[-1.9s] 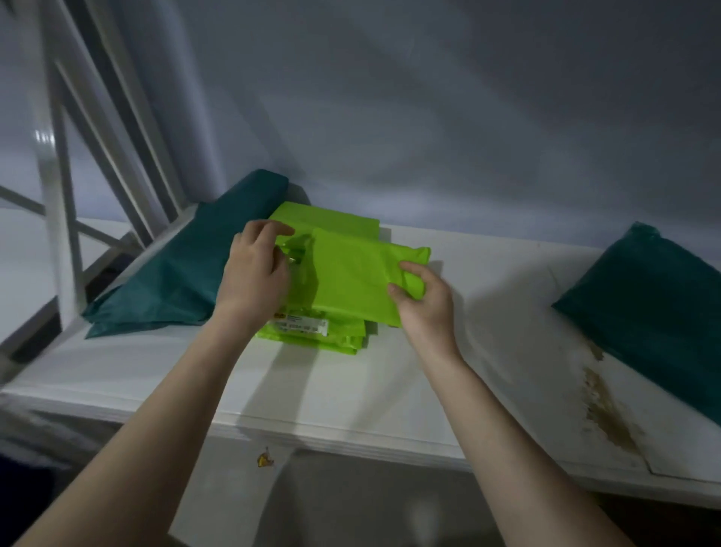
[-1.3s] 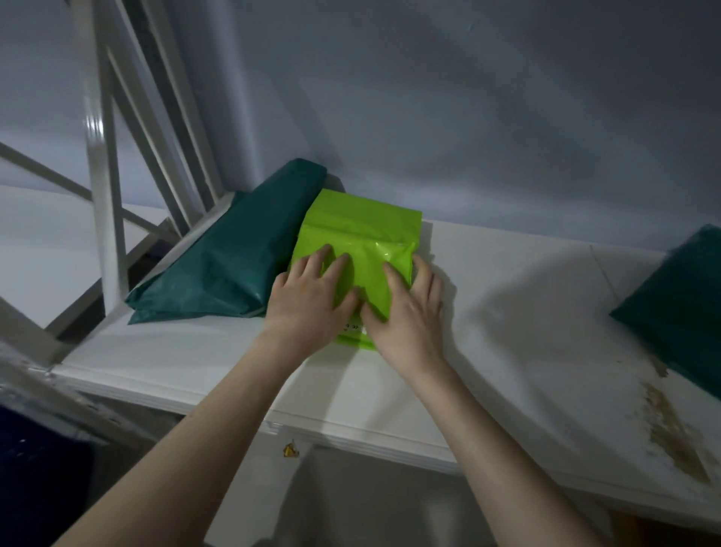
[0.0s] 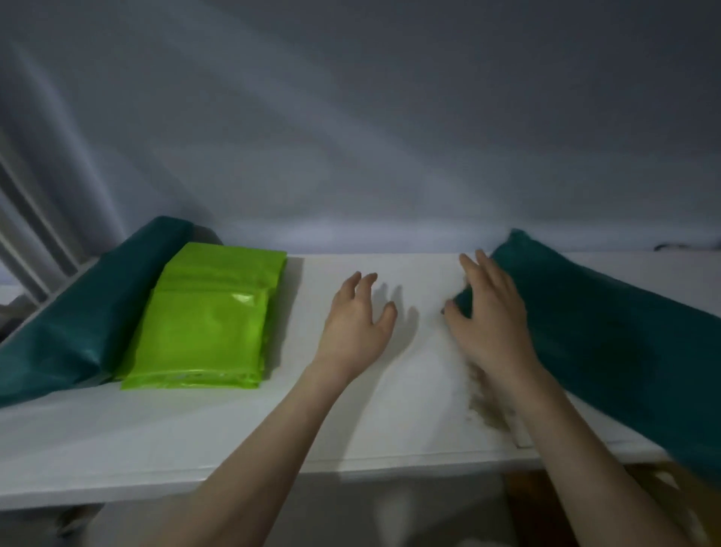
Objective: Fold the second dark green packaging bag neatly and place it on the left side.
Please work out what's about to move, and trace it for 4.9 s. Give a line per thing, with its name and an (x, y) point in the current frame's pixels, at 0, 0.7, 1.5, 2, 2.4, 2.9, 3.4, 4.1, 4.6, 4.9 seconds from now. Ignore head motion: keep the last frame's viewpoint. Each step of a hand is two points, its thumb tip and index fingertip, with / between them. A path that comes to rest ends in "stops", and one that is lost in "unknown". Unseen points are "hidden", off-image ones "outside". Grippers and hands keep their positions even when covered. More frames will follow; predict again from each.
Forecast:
dark green packaging bag: (620, 344) (653, 349) (496, 376) (420, 402) (423, 370) (409, 331) (388, 365) (415, 342) (427, 360) (420, 368)
left hand: (395, 300)/(373, 272) (540, 364)/(545, 312) (572, 425)/(563, 418) (332, 327)/(297, 326) (313, 271)/(324, 261) (353, 297)/(348, 276) (282, 365)/(279, 383) (300, 327)/(318, 315) (331, 377)/(323, 395) (321, 388)/(326, 401)
right hand: (448, 297)/(462, 250) (610, 399)/(601, 382) (541, 364)/(578, 329) (491, 332)/(488, 353) (506, 291)/(502, 310) (469, 310)/(480, 290) (485, 369)/(497, 366) (524, 326)/(529, 333) (347, 395)/(340, 384) (317, 439)/(325, 408)

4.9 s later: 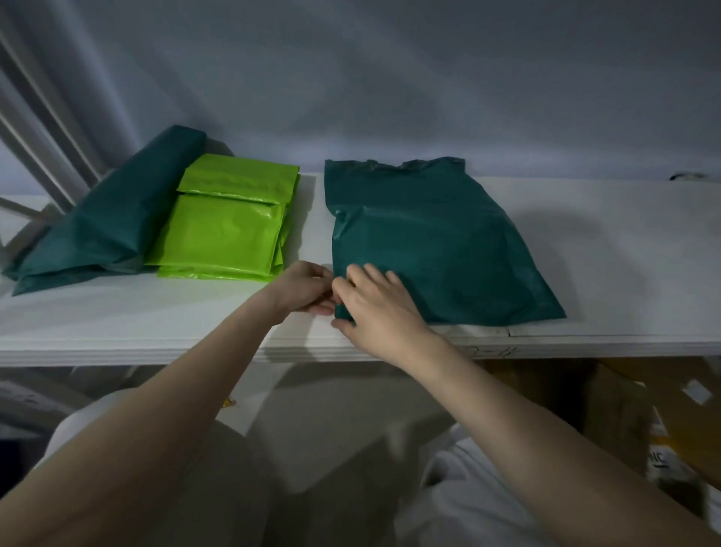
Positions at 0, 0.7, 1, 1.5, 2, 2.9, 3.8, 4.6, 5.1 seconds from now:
dark green packaging bag: (428, 242) (400, 246) (394, 252) (395, 250) (398, 266) (405, 277) (411, 229) (401, 228) (409, 252)
left hand: (335, 281)/(340, 291) (294, 278)/(290, 265) (340, 245)/(326, 231) (354, 258)/(333, 234) (329, 204)/(313, 204) (328, 210)/(313, 191) (322, 166)/(330, 171) (324, 175)/(333, 162) (339, 171)/(361, 196)
right hand: (333, 316)/(340, 293) (376, 278)/(384, 251) (434, 254)/(447, 228) (428, 265)/(439, 241) (460, 221)/(476, 212) (475, 230)/(495, 210) (497, 208)/(492, 208) (484, 201)/(491, 193) (509, 170)/(478, 181)

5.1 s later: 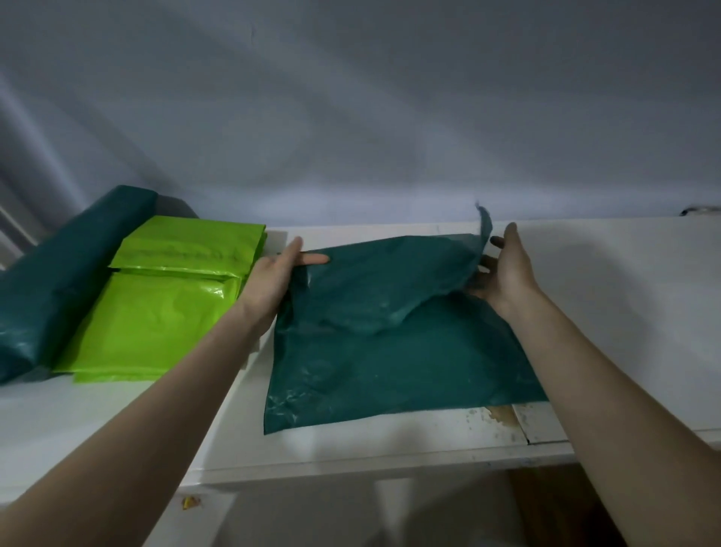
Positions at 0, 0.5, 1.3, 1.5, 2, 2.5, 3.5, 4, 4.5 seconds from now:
dark green packaging bag: (394, 327) (405, 342) (406, 351) (406, 352) (407, 355) (400, 355) (410, 332) (415, 341) (405, 350)
left hand: (304, 236)/(332, 263) (317, 308)/(324, 270) (286, 339)/(296, 330) (290, 348)/(291, 330) (286, 373)/(292, 335) (357, 293)/(336, 262) (371, 284)/(346, 257) (309, 358)/(314, 325) (290, 435)/(298, 380)
right hand: (508, 225)/(472, 236) (489, 281)/(492, 281) (505, 355)/(507, 328) (499, 357)/(514, 321) (518, 382)/(525, 335) (426, 287)/(438, 250) (404, 285)/(427, 257) (328, 359)/(344, 319) (291, 424)/(309, 384)

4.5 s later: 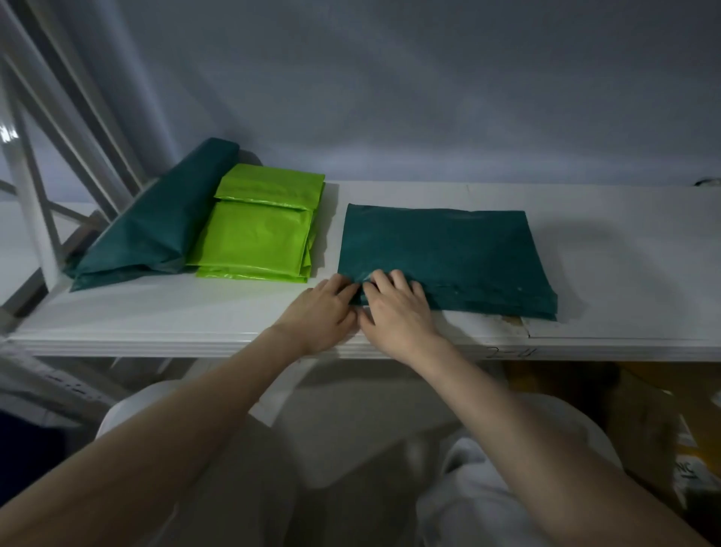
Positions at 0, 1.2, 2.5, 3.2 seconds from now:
dark green packaging bag: (442, 259) (441, 257) (434, 258) (403, 238)
left hand: (359, 307)/(357, 285) (446, 323)/(453, 277) (436, 303)/(436, 263) (384, 271)/(372, 234)
right hand: (357, 305)/(367, 284) (442, 325)/(445, 288) (485, 286)/(490, 245) (398, 287)/(407, 248)

